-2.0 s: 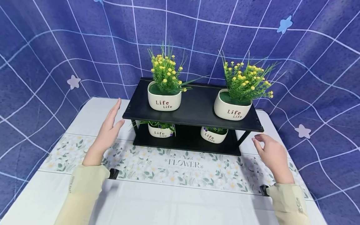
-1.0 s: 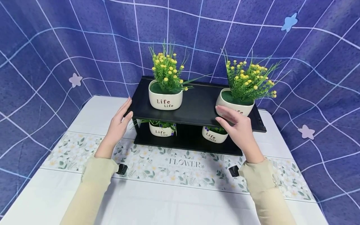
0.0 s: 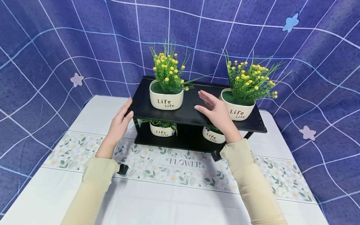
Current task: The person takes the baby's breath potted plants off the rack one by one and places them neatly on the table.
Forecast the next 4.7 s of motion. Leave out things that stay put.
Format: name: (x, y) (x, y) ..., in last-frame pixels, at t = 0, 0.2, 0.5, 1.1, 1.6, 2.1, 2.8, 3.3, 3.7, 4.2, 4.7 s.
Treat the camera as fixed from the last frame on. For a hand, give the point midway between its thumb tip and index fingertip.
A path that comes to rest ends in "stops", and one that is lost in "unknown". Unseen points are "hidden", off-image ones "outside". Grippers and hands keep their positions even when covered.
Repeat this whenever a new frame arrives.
white pot with yellow flowers: (167, 88) (167, 88) (167, 88) (167, 88) (167, 88) (167, 89) (166, 90) (166, 92) (167, 93) (170, 94) (174, 96)
right hand: (194, 98) (192, 97) (189, 97) (182, 95) (177, 94) (175, 93) (172, 95) (169, 96) (170, 98) (174, 98) (179, 100)

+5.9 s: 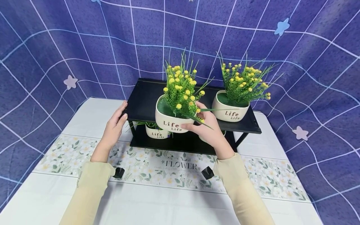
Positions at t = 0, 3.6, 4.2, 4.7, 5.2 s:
white pot with yellow flowers: (178, 108) (214, 152) (216, 155) (218, 157) (218, 159)
right hand: (184, 112) (216, 157) (222, 156) (223, 159) (222, 161)

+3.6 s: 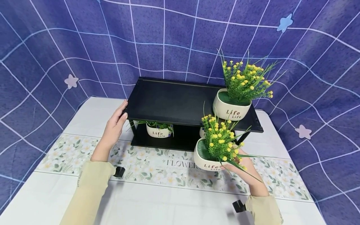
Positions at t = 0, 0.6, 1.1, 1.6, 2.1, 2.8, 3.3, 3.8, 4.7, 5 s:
white pot with yellow flowers: (215, 151) (217, 155) (219, 157) (219, 159) (219, 160) stops
right hand: (217, 156) (223, 156) (225, 159) (224, 160) (225, 162) (228, 164) (228, 165) (227, 165) (249, 138) (259, 125)

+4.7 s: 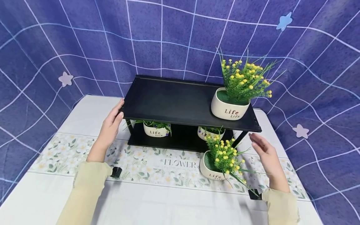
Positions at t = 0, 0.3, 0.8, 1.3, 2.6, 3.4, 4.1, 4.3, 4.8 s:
left hand: (119, 106) (119, 106) (119, 106) (122, 104) (186, 88) (212, 95) (218, 96) stops
right hand: (247, 138) (257, 124) (251, 120) stops

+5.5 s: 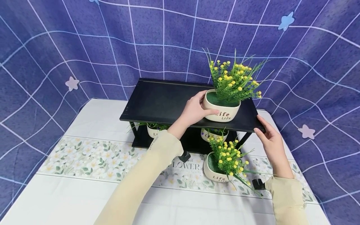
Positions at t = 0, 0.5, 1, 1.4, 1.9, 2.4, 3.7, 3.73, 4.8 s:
white pot with yellow flowers: (226, 98) (222, 100) (216, 109) (211, 119) (207, 127) (203, 134) (191, 148) (191, 150) (193, 156)
left hand: (211, 100) (205, 103) (197, 112) (193, 122) (189, 131) (186, 136) (178, 150) (178, 151) (180, 156)

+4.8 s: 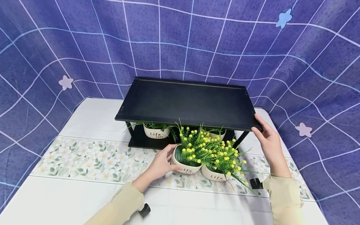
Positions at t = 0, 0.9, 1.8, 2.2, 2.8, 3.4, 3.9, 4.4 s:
white pot with yellow flowers: (220, 163) (227, 165) (231, 167) stops
white pot with yellow flowers: (190, 156) (197, 157) (201, 160) (203, 163) stops
left hand: (177, 156) (185, 157) (188, 161) (190, 163) (169, 150) (146, 135) (144, 129) (148, 129)

